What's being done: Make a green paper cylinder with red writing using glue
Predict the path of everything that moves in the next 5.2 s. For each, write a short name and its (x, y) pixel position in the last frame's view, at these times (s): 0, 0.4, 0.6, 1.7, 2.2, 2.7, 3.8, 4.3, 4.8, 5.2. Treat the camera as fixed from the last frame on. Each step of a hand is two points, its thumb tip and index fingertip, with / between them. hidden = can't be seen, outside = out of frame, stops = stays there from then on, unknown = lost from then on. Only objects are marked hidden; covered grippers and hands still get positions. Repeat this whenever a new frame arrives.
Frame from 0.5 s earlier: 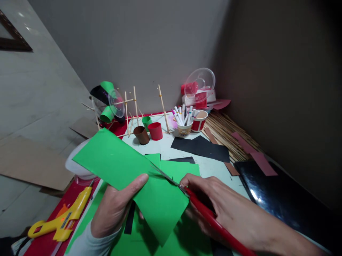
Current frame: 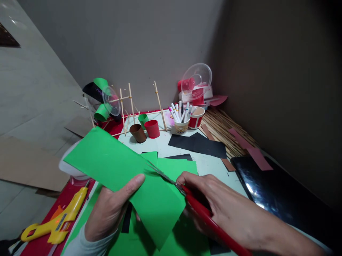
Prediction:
folded green paper strip: (127, 176) (127, 177) (127, 177) hidden (126, 179) (118, 175) (122, 176) (126, 177) (130, 180) (132, 182)
red-handled scissors: (190, 195) (191, 195) (191, 195) (192, 199) (194, 206) (191, 202) (191, 199) (191, 198) (191, 199) (189, 195)
right hand: (188, 205)/(181, 201) (188, 197)/(181, 200) (188, 196)/(182, 201) (174, 222)/(182, 204) (186, 227)/(182, 211) (180, 214)/(183, 210) (181, 199)/(186, 213) (176, 213)/(184, 208) (186, 199)/(186, 209) (185, 211)/(186, 208)

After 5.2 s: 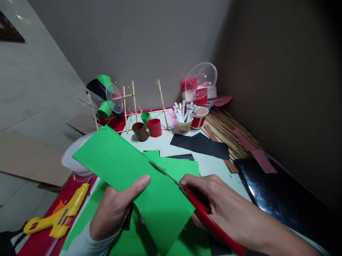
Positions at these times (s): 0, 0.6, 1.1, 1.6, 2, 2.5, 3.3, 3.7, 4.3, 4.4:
folded green paper strip: (135, 179) (144, 185) (145, 186) (148, 192) (152, 193) (155, 196) (154, 197) (157, 198) (160, 202) (160, 203)
red-handled scissors: (191, 195) (190, 193) (190, 193) (189, 193) (189, 192) (190, 196) (188, 196) (189, 195) (193, 195) (199, 178)
left hand: (149, 176)/(148, 176) (153, 173)/(154, 179) (155, 179)/(152, 175) (146, 168)/(137, 151) (147, 168)/(137, 150) (157, 174)/(146, 156) (155, 175)/(147, 155) (157, 174)/(148, 156) (157, 173)/(149, 157) (160, 177)/(153, 160)
right hand: (187, 210)/(188, 208) (183, 200)/(183, 205) (187, 195)/(181, 204) (181, 196)/(190, 207) (182, 201)/(187, 206) (181, 195)/(185, 203) (184, 201)/(183, 200) (177, 193)/(183, 200) (179, 187)/(189, 201) (178, 179)/(193, 189)

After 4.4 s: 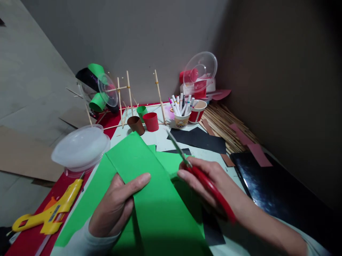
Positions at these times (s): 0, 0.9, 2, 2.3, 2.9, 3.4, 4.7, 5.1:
folded green paper strip: (155, 198) (155, 212) (157, 212) (157, 212) (157, 212) (163, 210) (135, 161) (105, 176)
red-handled scissors: (196, 172) (187, 178) (178, 191) (177, 190) (178, 189) (178, 180) (211, 147) (196, 158)
left hand: (156, 171)/(148, 155) (145, 163)/(143, 155) (151, 165)/(148, 160) unknown
right hand: (175, 173)/(189, 184) (164, 192)/(172, 185) (171, 206)/(168, 194) (176, 199)/(171, 195) (174, 195)/(173, 198) (162, 208)/(171, 180) (187, 158)/(197, 139) (178, 176)/(186, 143)

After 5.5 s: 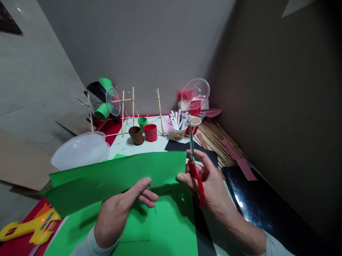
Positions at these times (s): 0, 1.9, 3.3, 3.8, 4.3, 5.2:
folded green paper strip: (119, 178) (167, 180) (108, 161) stops
red-handled scissors: (193, 166) (217, 150) (177, 213) (178, 211) (179, 212) hidden
left hand: (146, 188)/(153, 184) (161, 225)/(163, 194) (112, 153)/(109, 144) (114, 153)/(108, 144) (113, 153)/(108, 146) (116, 152)/(109, 147)
right hand: (176, 175)/(188, 153) (196, 155)/(202, 146) (186, 217)/(159, 240) (181, 217)/(158, 237) (178, 218)/(159, 233) unknown

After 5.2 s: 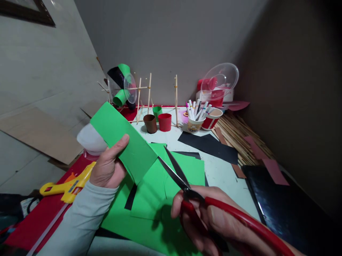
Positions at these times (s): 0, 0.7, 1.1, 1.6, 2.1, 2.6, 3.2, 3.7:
folded green paper strip: (125, 142) (125, 139) (136, 148) (142, 154) (147, 160) (147, 163) (147, 161) hidden
red-handled scissors: hidden (194, 200) (192, 197) (193, 195) (193, 192) (193, 190) (195, 188) (206, 169)
left hand: (132, 134)/(126, 129) (144, 140)/(135, 132) (150, 146)/(142, 141) (154, 151)/(148, 146) (154, 154)/(152, 147) (156, 155)/(153, 144) (157, 156)/(153, 144) unknown

